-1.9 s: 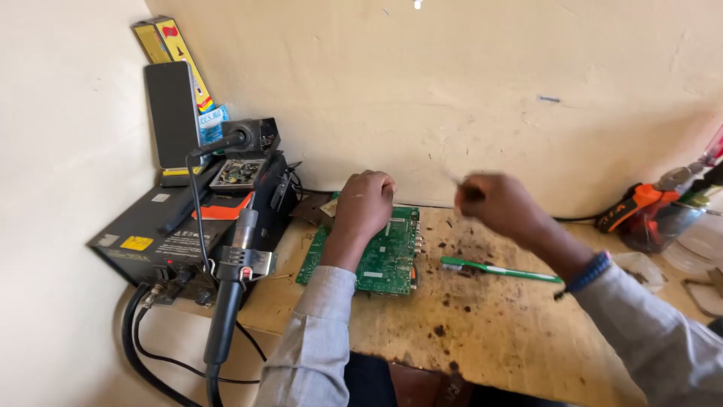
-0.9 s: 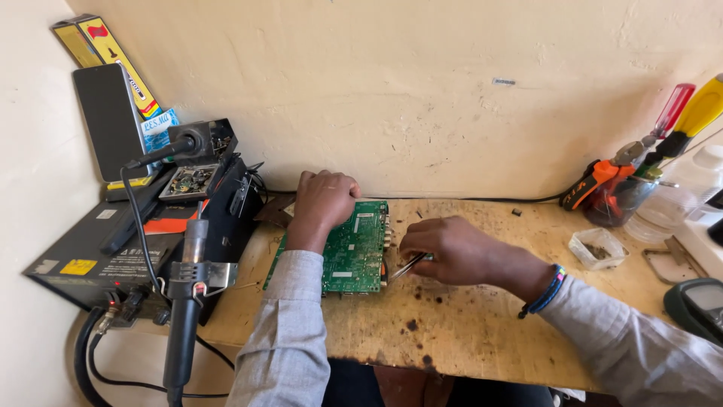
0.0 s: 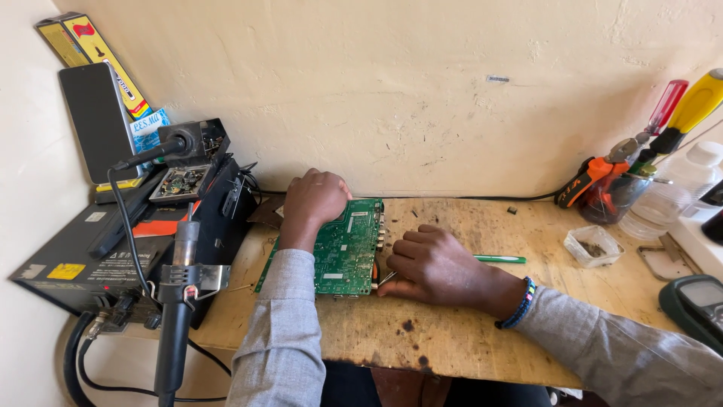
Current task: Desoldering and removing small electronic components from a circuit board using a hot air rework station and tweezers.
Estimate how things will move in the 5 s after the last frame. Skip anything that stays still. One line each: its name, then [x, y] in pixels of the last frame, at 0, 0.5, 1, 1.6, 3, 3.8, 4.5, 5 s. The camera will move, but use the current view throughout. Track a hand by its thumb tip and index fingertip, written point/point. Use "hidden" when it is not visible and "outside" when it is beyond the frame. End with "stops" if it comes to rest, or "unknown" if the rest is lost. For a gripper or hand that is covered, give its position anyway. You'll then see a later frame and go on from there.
metal tweezers: [389, 278] [373, 290] hidden hidden [442, 196] [447, 200] [195, 372] [164, 392]
small circuit board with metal bracket: [280, 211] hidden hidden hidden [322, 214] [327, 210] stops
left hand: [338, 187]/[345, 209] [328, 186]/[347, 196] [328, 187]/[349, 196] [326, 189]/[349, 197] [336, 163]/[325, 175] [338, 205]/[315, 194] [370, 167]/[366, 177] [368, 171]/[367, 184]
right hand: [374, 292]/[397, 270] [371, 294]/[377, 282] [373, 274]/[372, 262] [365, 301]/[363, 263] [443, 205]/[434, 191] [448, 213]/[439, 199] [203, 340]/[186, 346] [153, 350]/[157, 352]

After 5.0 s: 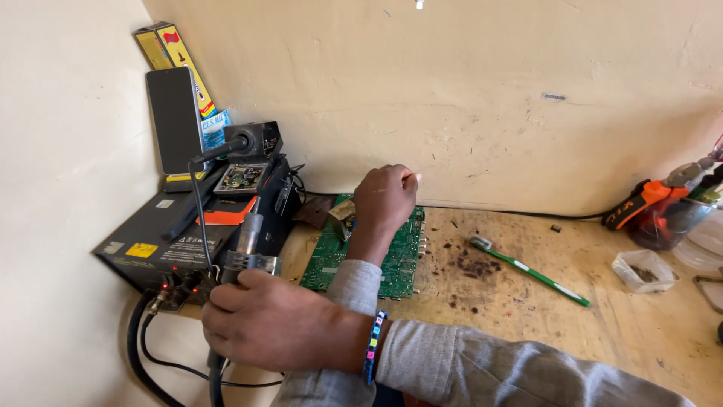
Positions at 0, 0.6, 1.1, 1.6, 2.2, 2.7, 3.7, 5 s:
metal tweezers: [226, 364] [218, 287] [380, 101] [423, 129] [494, 225] [448, 198] [456, 215] [402, 296]
hot air gun with black hose: [235, 275] [248, 203] [390, 111] [358, 142] [360, 146] [379, 150] [375, 157] [364, 153]
left hand: [414, 176]/[411, 188] [404, 152]/[405, 163] [366, 138]/[362, 120] [322, 102]/[342, 109] [328, 97]/[350, 108] [363, 96]/[382, 115] [347, 108]/[371, 120] [329, 111]/[355, 120]
right hand: [218, 325]/[222, 326] [220, 246]/[205, 238] [383, 121]/[383, 104] [420, 140]/[427, 122] [507, 251]/[500, 228] [449, 201]/[445, 198] [459, 215]/[452, 211] [390, 311]/[415, 283]

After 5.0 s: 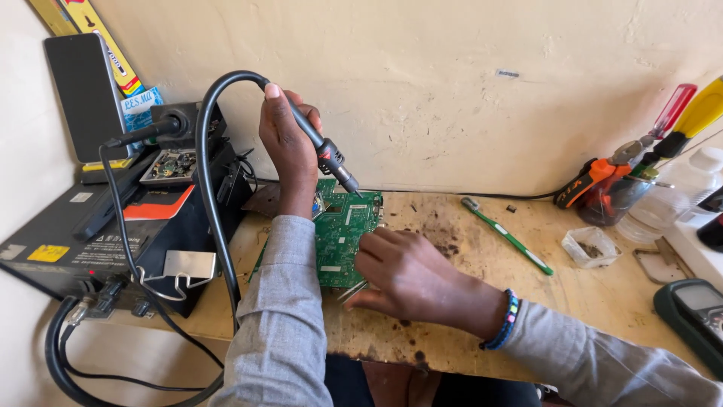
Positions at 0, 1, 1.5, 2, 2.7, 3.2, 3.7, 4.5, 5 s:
large green circuit board: [333, 240] [335, 229] [328, 222] [335, 236] stops
metal tweezers: [355, 291] [327, 289] [315, 288] [428, 184] [419, 199] [411, 202] [408, 202] [418, 191] [415, 194]
hot air gun with black hose: [314, 138] [280, 133] [272, 134] [308, 136] [333, 143] stops
left hand: [268, 90]/[300, 101] [217, 84]/[257, 95] [207, 86]/[248, 96] [258, 85]/[291, 98] [292, 92]/[319, 104] stops
right hand: [341, 308]/[369, 276] [319, 270]/[324, 283] [327, 275]/[336, 273] [435, 189]/[435, 182] [428, 195]/[424, 196] [418, 195]/[417, 197] [417, 194]/[414, 197] [427, 187]/[424, 184] [425, 188]/[423, 189]

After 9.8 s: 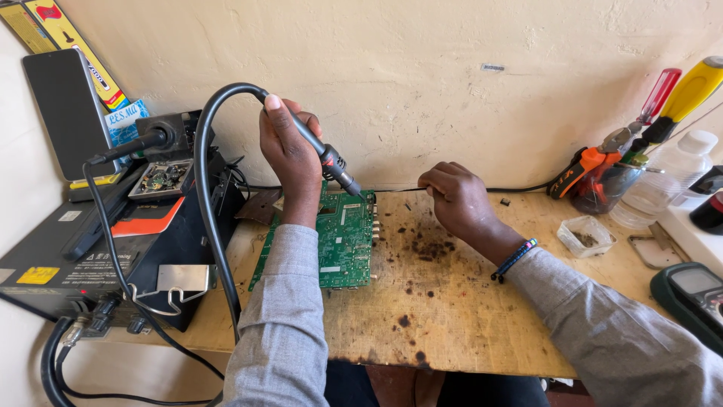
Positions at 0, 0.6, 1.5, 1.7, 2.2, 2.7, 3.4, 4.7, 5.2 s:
right hand: [429, 179]/[418, 184] [435, 177]/[422, 180] [444, 180]/[418, 182] [445, 182]/[419, 185] [445, 182]/[418, 184] [440, 178]/[419, 186] [435, 182]/[420, 189] stops

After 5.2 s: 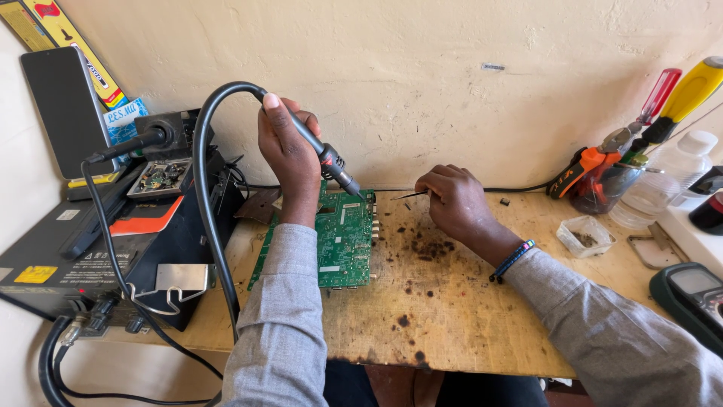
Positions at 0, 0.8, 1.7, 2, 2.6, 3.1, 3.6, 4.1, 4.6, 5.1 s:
metal tweezers: [415, 194] [412, 197] [411, 197] [411, 197] [411, 197] [411, 198] [399, 203] stops
right hand: [433, 181]/[417, 188] [430, 183]/[416, 191] [429, 185]/[415, 191] [429, 185]/[414, 191] [429, 184]/[415, 192] [429, 184]/[415, 192] [417, 192]/[403, 198] [415, 198]/[401, 204] stops

